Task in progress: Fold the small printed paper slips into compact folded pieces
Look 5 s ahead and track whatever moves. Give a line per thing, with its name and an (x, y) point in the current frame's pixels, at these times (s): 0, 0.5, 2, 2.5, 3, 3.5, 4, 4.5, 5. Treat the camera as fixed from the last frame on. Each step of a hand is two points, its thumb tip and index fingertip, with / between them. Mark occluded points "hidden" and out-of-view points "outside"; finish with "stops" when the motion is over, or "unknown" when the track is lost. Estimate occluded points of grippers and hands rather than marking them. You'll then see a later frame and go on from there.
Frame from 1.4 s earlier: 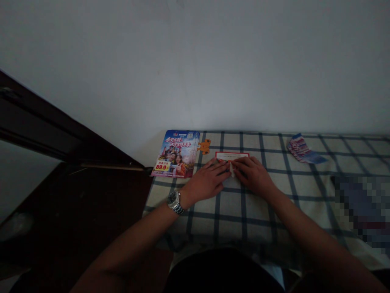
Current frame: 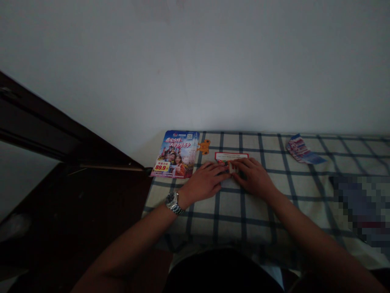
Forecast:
left hand: (221, 184)/(233, 177) (220, 185)/(232, 177) (217, 176)/(225, 170) (213, 169)/(221, 162) (213, 167)/(219, 162) (213, 168)/(217, 158) (227, 185)/(232, 174) (230, 189)/(237, 177) (230, 189)/(236, 178)
right hand: (233, 174)/(230, 164) (233, 176)/(229, 164) (233, 176)/(229, 164) (233, 175)/(229, 164) (233, 176)/(228, 163) (233, 176)/(229, 163) (236, 173)/(231, 162) (238, 171)/(236, 169) (250, 158)/(247, 157)

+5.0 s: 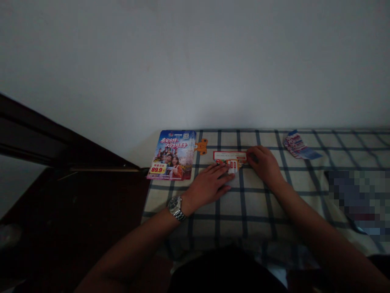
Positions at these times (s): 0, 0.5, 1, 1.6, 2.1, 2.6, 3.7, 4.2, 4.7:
left hand: (230, 188)/(235, 177) (228, 186)/(232, 174) (225, 177)/(227, 163) (227, 174)/(231, 160) (229, 176)/(230, 162) (229, 178)/(231, 163) (226, 177)/(229, 170) (219, 178)/(224, 172) (223, 177)/(226, 170)
right hand: (248, 156)/(245, 154) (243, 163)/(237, 156) (240, 169)/(234, 164) (239, 168)/(232, 161) (238, 170)/(232, 166) (236, 173)/(230, 167) (234, 176)/(228, 169) (235, 175)/(229, 170) (234, 172)/(229, 170)

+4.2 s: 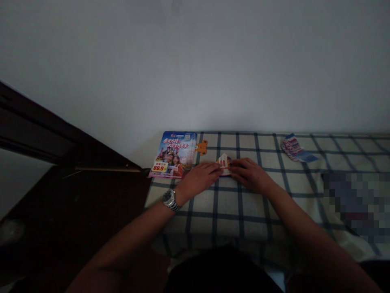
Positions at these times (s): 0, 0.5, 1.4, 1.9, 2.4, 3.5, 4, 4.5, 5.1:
partly folded printed paper slip: (224, 167) (225, 167) (224, 171) (224, 171) (225, 172) (233, 168) stops
left hand: (217, 178)/(223, 173) (222, 177)/(224, 171) (222, 171)/(225, 168) (222, 172)/(225, 171) (223, 175)/(227, 170) (231, 182)/(232, 171) (229, 181)/(230, 171) stops
right hand: (234, 176)/(227, 171) (232, 172)/(228, 171) (230, 169)/(230, 169) (230, 168)/(228, 165) (231, 169)/(228, 164) (237, 172)/(231, 168) (236, 175)/(231, 168) stops

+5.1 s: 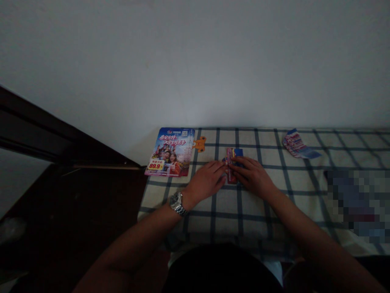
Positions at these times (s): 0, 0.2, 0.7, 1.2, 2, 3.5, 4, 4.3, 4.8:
right hand: (235, 174)/(229, 167) (236, 173)/(229, 166) (237, 172)/(229, 166) (237, 172)/(230, 165) (238, 172)/(231, 165) (238, 172)/(232, 168) (240, 170)/(234, 166) (239, 169)/(234, 167) (239, 166)/(236, 163)

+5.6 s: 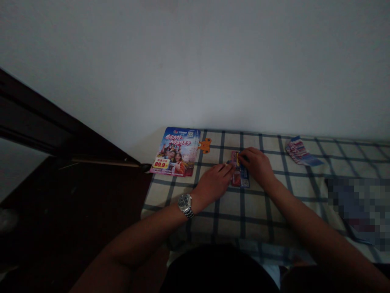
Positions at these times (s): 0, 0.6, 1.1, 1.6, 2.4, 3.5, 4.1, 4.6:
right hand: (240, 156)/(239, 159) (240, 151)/(239, 153) (243, 165)/(241, 166) (240, 166)/(240, 167) (240, 180)/(237, 169) (241, 185)/(237, 174) (245, 190)/(237, 183) (245, 188)/(238, 179)

